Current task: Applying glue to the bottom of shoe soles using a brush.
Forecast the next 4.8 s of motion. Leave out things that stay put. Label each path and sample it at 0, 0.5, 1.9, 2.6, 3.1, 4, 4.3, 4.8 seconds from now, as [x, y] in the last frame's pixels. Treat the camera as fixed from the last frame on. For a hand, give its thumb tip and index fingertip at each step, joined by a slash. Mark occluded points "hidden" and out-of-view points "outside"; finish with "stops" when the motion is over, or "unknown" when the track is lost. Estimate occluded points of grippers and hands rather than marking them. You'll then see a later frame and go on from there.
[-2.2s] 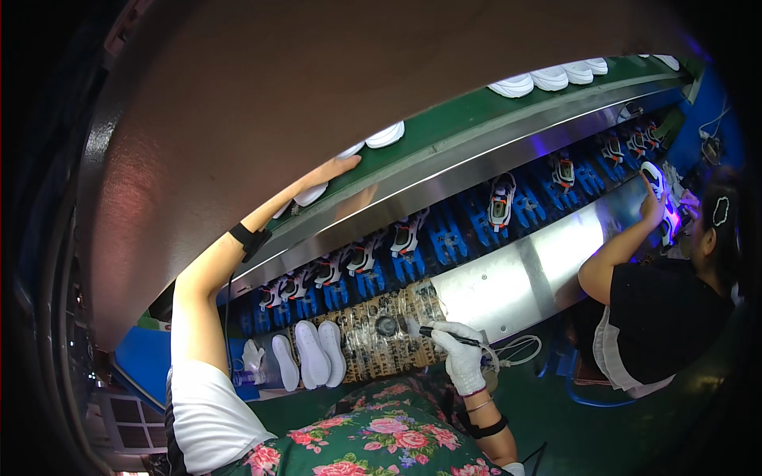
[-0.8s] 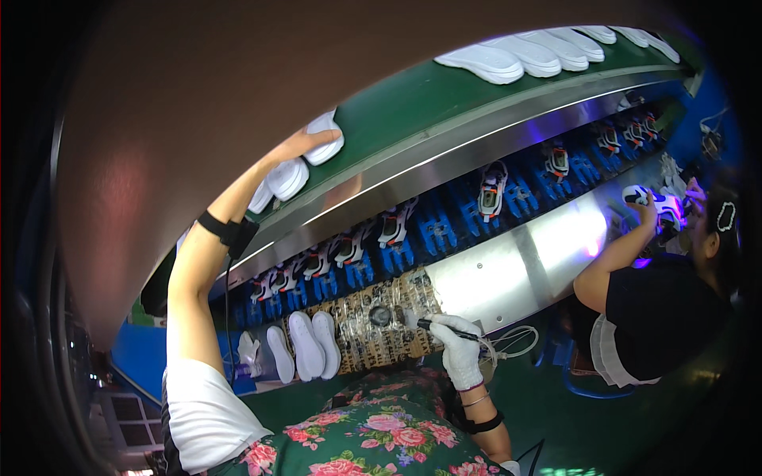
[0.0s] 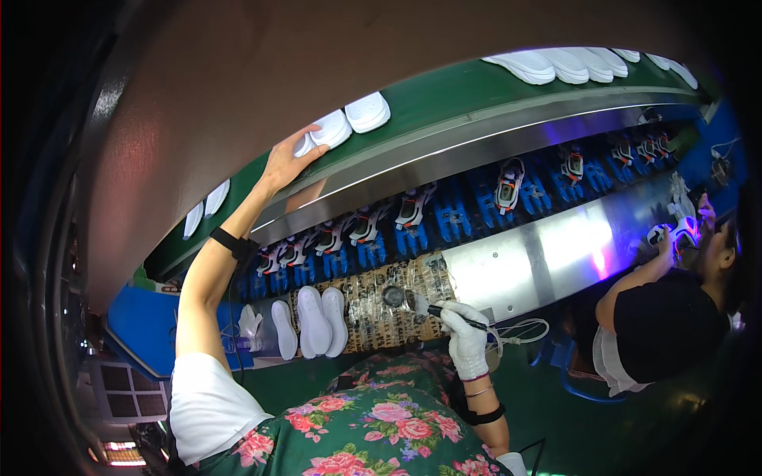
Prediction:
glue brush with black handle: [436, 311] [435, 312] [381, 300] [304, 293] [309, 294] [303, 328] [295, 333] [297, 334]
white shoe sole: hidden [415, 88] [331, 313] [327, 312] [334, 313] [312, 294] [303, 281] [306, 278]
white shoe sole: [302, 145] [456, 77] [424, 93] hidden hidden hidden hidden hidden
white shoe sole: [331, 129] [493, 68] hidden hidden hidden hidden hidden hidden
white shoe sole: [367, 112] [527, 61] hidden hidden hidden hidden hidden hidden
left hand: [324, 149]/[320, 127] [459, 102]/[441, 72] [326, 333]/[344, 303] [295, 294]/[339, 293] [297, 296]/[349, 287] [281, 281]/[331, 285] [272, 273]/[323, 286] [269, 259]/[325, 263]
right hand: [446, 314]/[447, 305] [443, 316]/[444, 307] [392, 301]/[392, 288] [314, 312]/[306, 297] [314, 321]/[305, 310] [313, 347]/[304, 335] [306, 356]/[295, 345] [309, 356]/[294, 347]

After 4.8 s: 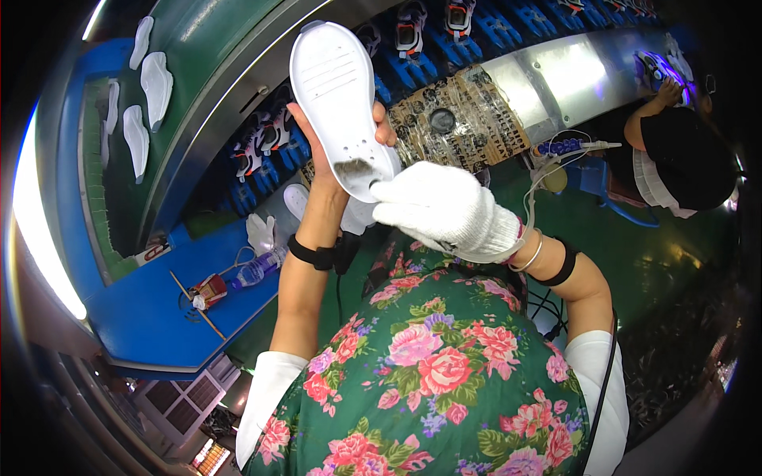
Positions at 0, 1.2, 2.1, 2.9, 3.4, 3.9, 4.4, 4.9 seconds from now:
glue brush with black handle: [376, 187] [432, 133] [394, 84] [372, 133] [397, 166] [384, 181] [392, 183] [399, 178]
white shoe sole: [343, 113] [384, 137] [397, 135] [356, 110] [340, 104] [342, 103] [349, 98] [367, 91]
left hand: [276, 112]/[366, 83] [371, 132]/[400, 122] [360, 142]/[418, 124] [321, 125]/[386, 91] [299, 123]/[369, 79] [302, 113]/[370, 81] [288, 120]/[378, 85] [305, 99]/[391, 76]
right hand: [403, 213]/[383, 207] [429, 148]/[426, 136] [420, 131]/[404, 108] [402, 165]/[388, 150] [405, 184]/[396, 170] [408, 203]/[398, 196] [414, 193]/[409, 183] [420, 201]/[414, 191]

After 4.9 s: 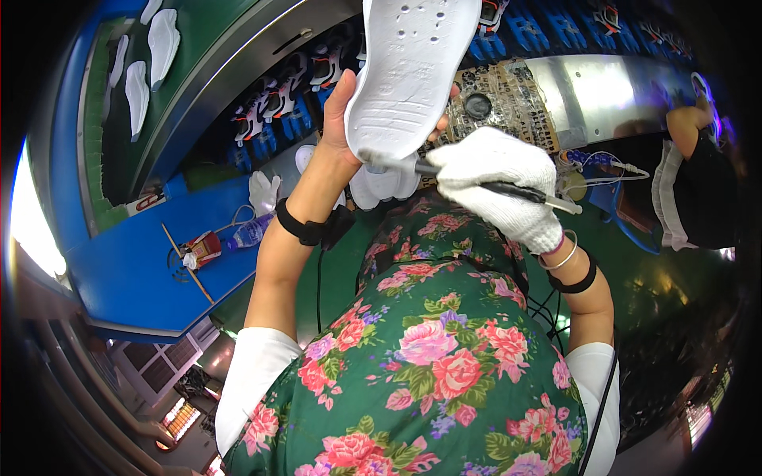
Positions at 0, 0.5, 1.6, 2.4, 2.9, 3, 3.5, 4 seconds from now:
glue brush with black handle: [426, 169] [460, 52] [513, 118] [564, 117] [521, 91] [477, 110] [364, 98] [366, 119]
white shoe sole: [407, 65] [417, 103] hidden hidden [141, 59] stops
white shoe sole: hidden hidden hidden outside [412, 146] [417, 163] [386, 150] [398, 152]
left hand: [331, 63]/[429, 55] [364, 93]/[433, 87] outside outside [403, 162]/[428, 121] [388, 164]/[434, 133] [312, 148]/[390, 101] [325, 140]/[407, 108]
right hand: [444, 198]/[441, 187] [473, 93]/[465, 70] [531, 123]/[527, 109] [582, 123]/[578, 109] [546, 97]/[540, 74] [501, 119]/[495, 94] [399, 136]/[383, 109] [398, 155]/[380, 141]

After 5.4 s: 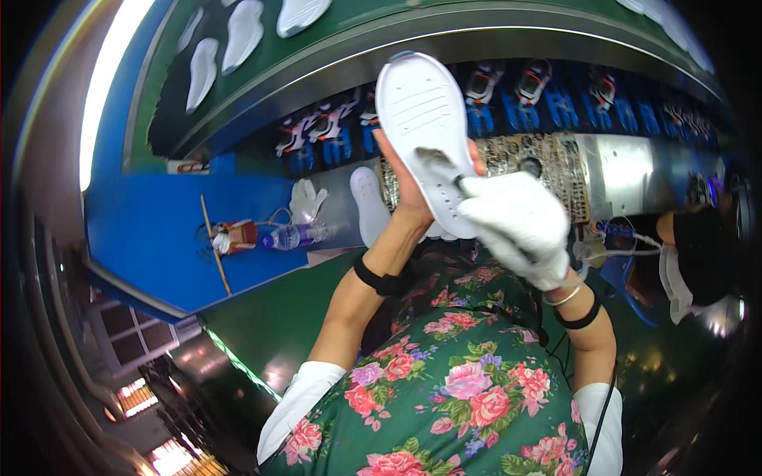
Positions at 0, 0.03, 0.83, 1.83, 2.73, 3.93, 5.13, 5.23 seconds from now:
glue brush with black handle: [461, 182] [457, 190] [464, 244] [563, 129] [536, 144] [488, 221] [500, 237] [512, 217]
white shoe sole: [429, 143] [431, 143] [465, 147] outside [511, 184] [484, 134] [534, 154] [535, 154]
left hand: [365, 138]/[462, 129] [366, 137]/[462, 129] [384, 109]/[479, 120] outside [462, 175]/[509, 170] [422, 125]/[490, 117] [462, 113]/[534, 139] [469, 108]/[536, 134]
right hand: [478, 222]/[469, 207] [475, 228]/[462, 214] [482, 264]/[480, 252] [590, 142]/[585, 124] [538, 210]/[541, 179] [499, 252]/[496, 237] [516, 255]/[518, 240] [524, 238]/[527, 225]

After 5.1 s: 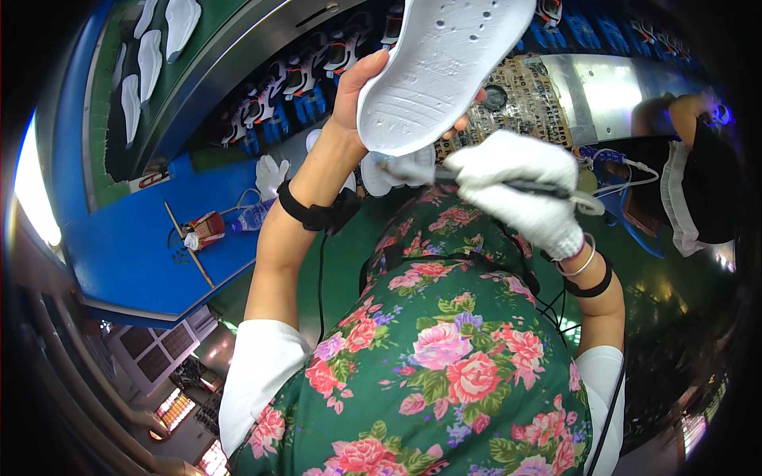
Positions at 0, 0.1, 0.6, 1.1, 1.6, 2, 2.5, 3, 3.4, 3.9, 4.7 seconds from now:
glue brush with black handle: [443, 175] [453, 149] [482, 120] [432, 143] [503, 131] [484, 123] [530, 117] [554, 123] [554, 97] [422, 93] [399, 130]
white shoe sole: [438, 62] [445, 62] [446, 59] [422, 73] [314, 16] [188, 2] stops
white shoe sole: hidden hidden hidden hidden hidden hidden hidden hidden [348, 98] [392, 128] [411, 113]
left hand: [367, 46]/[467, 53] [373, 39]/[472, 49] [387, 34]/[465, 42] [384, 56]/[448, 52] [246, 40]/outside [196, 35]/outside unknown
right hand: [469, 193]/[465, 175] [475, 171]/[473, 154] [509, 125]/[500, 103] [461, 163]/[449, 146] [526, 135]/[519, 115] [504, 125]/[501, 111] [548, 120]/[542, 105] [572, 127]/[567, 114] [574, 103]/[569, 83] [447, 120]/[445, 94] [429, 171]/[412, 153]

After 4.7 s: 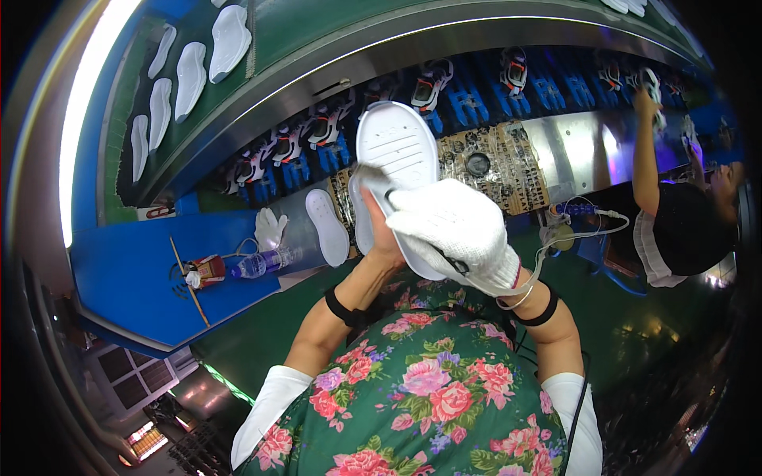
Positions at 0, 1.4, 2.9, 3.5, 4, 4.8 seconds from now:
glue brush with black handle: [393, 200] [402, 257] [475, 181] [445, 178] [465, 159] [444, 222]
white shoe sole: [402, 184] [398, 159] [433, 163] [444, 178] [439, 146] [436, 127]
left hand: [355, 182]/[408, 161] [326, 127]/[415, 132] [386, 165]/[434, 158] [407, 176]/[459, 169] [382, 144]/[449, 130] [363, 122]/[445, 114]
right hand: [415, 234]/[402, 219] [426, 283]/[417, 271] [484, 211]/[490, 189] [465, 216]/[455, 194] [477, 195]/[475, 177] [458, 249]/[455, 238]

